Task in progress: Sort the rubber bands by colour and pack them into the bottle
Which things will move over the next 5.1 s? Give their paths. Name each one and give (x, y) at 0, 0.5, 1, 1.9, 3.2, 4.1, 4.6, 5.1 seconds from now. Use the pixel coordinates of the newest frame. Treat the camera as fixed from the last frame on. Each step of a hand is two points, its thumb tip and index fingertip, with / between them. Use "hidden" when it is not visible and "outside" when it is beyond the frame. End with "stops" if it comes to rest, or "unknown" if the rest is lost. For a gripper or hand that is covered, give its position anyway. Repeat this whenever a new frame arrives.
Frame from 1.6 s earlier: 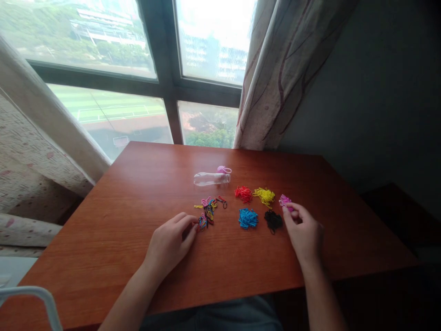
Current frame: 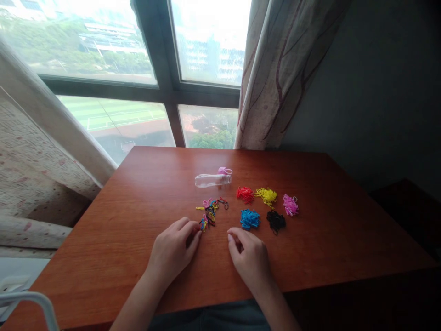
red rubber band: (201, 227) (211, 212) (244, 189) hidden hidden hidden hidden hidden
black rubber band: hidden hidden hidden hidden (214, 226) (284, 222) (283, 224) hidden
left hand: (199, 232)/(199, 233) (208, 215)/(210, 214) (243, 189)/(244, 189) (193, 226)/(195, 225) (196, 230)/(198, 230) stops
right hand: (233, 237)/(226, 236) (232, 238)/(225, 237) (232, 238)/(224, 237) (229, 238)/(223, 239) (220, 229)/(215, 230) (288, 225)/(288, 225) (288, 226)/(287, 225) (240, 239)/(234, 239)

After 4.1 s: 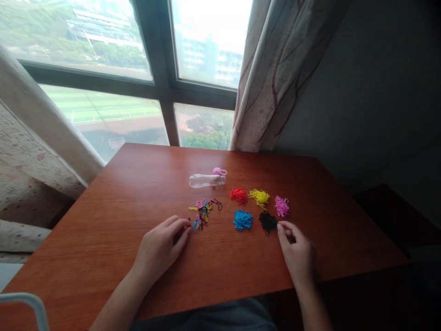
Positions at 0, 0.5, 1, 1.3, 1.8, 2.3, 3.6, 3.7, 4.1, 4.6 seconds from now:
blue rubber band: (195, 226) (195, 226) (195, 226) (196, 225) (201, 225) (244, 217) hidden hidden hidden hidden
left hand: (189, 230)/(190, 230) (189, 230)/(190, 230) (191, 231)/(191, 231) (193, 231)/(192, 233) (197, 230)/(199, 231) (241, 221)/(240, 221) (188, 231)/(190, 232) stops
right hand: (280, 226)/(280, 226) (279, 227)/(279, 226) (233, 240)/(227, 240) (231, 239)/(226, 240) (229, 243)/(224, 245) (230, 243)/(227, 251) (225, 240)/(219, 243) (219, 240)/(215, 242) (205, 232)/(203, 233) (207, 229)/(203, 232)

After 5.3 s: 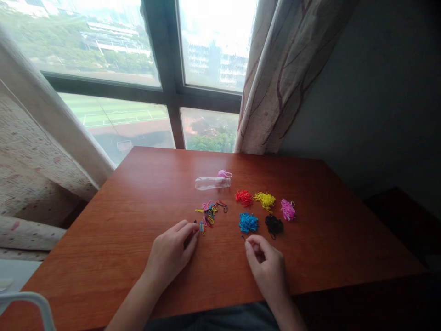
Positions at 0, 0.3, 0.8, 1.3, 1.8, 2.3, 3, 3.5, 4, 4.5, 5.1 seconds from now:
black rubber band: (244, 237) (279, 234) (277, 233) hidden hidden hidden hidden hidden hidden hidden hidden
blue rubber band: (202, 226) (202, 226) (202, 226) (202, 226) (202, 226) (203, 224) (244, 217) (252, 218) hidden hidden hidden
left hand: (196, 233)/(199, 234) (196, 234)/(197, 234) (196, 233)/(197, 235) (198, 234)/(199, 231) (200, 231)/(199, 234) (198, 232)/(199, 234) (240, 224)/(239, 226) (247, 224)/(246, 226) (208, 228)/(211, 229) (194, 232)/(193, 231) (198, 230)/(198, 232)
right hand: (248, 244)/(245, 247) (283, 238)/(282, 239) (280, 236)/(279, 238) (248, 243)/(244, 244) (234, 242)/(230, 245) (234, 243)/(230, 246) (232, 252)/(229, 259) (233, 253)/(230, 260) (232, 252)/(228, 258) (232, 251)/(227, 255) (232, 251)/(226, 254)

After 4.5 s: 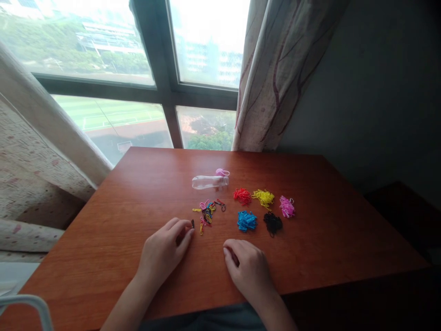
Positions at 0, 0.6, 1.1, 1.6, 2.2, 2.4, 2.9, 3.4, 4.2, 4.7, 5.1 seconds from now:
black rubber band: (193, 223) (198, 223) (200, 228) (212, 236) (216, 239) (241, 234) (276, 231) (270, 231) hidden hidden hidden
left hand: (191, 231)/(190, 230) (196, 229)/(196, 232) (198, 232)/(198, 234) (205, 238)/(207, 243) (202, 237)/(205, 237) (193, 232)/(196, 232) (197, 234)/(198, 235) (197, 234)/(198, 235) (199, 238)/(200, 236) stops
right hand: (230, 250)/(225, 253) (230, 250)/(224, 253) (231, 250)/(225, 253) (223, 244)/(218, 232) (224, 243)/(219, 242) (247, 240)/(243, 238) (277, 234)/(279, 233) (272, 236)/(272, 236) (227, 243)/(225, 249) stops

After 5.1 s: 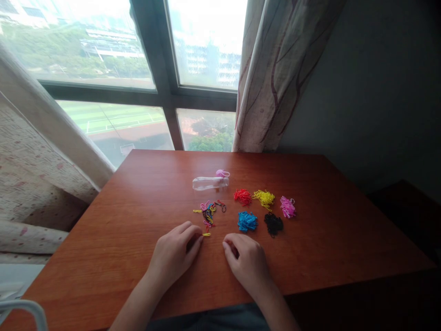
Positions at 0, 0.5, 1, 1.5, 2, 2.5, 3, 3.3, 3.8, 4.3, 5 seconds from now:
yellow rubber band: (206, 234) (207, 234) (207, 234) (207, 234) (207, 234) (207, 234) (207, 234) (205, 235) (206, 235) (214, 237) (213, 243)
red rubber band: (207, 226) (208, 228) (207, 227) (207, 225) (240, 194) hidden hidden hidden hidden hidden hidden
left hand: (200, 237)/(200, 240) (204, 231)/(210, 231) (203, 232)/(206, 232) (203, 230)/(205, 230) (239, 198)/(239, 200) (224, 206)/(225, 206) (195, 229)/(198, 230) stops
right hand: (229, 244)/(226, 250) (229, 244)/(226, 249) (228, 243)/(226, 249) (229, 243)/(226, 249) (229, 243)/(225, 247) (229, 244)/(225, 248) (223, 243)/(218, 245) (213, 238)/(210, 237) (214, 238)/(211, 243) (222, 240)/(219, 245) (222, 244)/(219, 251)

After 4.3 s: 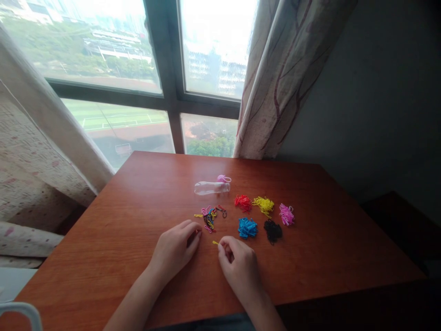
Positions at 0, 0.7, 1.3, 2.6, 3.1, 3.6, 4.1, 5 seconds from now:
yellow rubber band: (216, 243) (214, 249) (269, 204) hidden hidden hidden hidden hidden
pink rubber band: (208, 229) (208, 229) (208, 229) (208, 229) (208, 229) (210, 233) (211, 235) (216, 243)
red rubber band: hidden hidden hidden hidden hidden (207, 229) (206, 228) (226, 213)
left hand: (199, 233)/(200, 237) (198, 233)/(199, 237) (198, 234)/(201, 238) (200, 231)/(202, 232) (202, 231)/(206, 229) (201, 234)/(205, 236) (202, 232)/(207, 230) (222, 218)/(225, 220)
right hand: (223, 246)/(219, 251) (223, 250)/(220, 257) (274, 203)/(272, 206) (224, 251)/(220, 255) (224, 250)/(220, 256) (220, 242)/(217, 244) (220, 239)/(216, 242) (222, 246)/(218, 250)

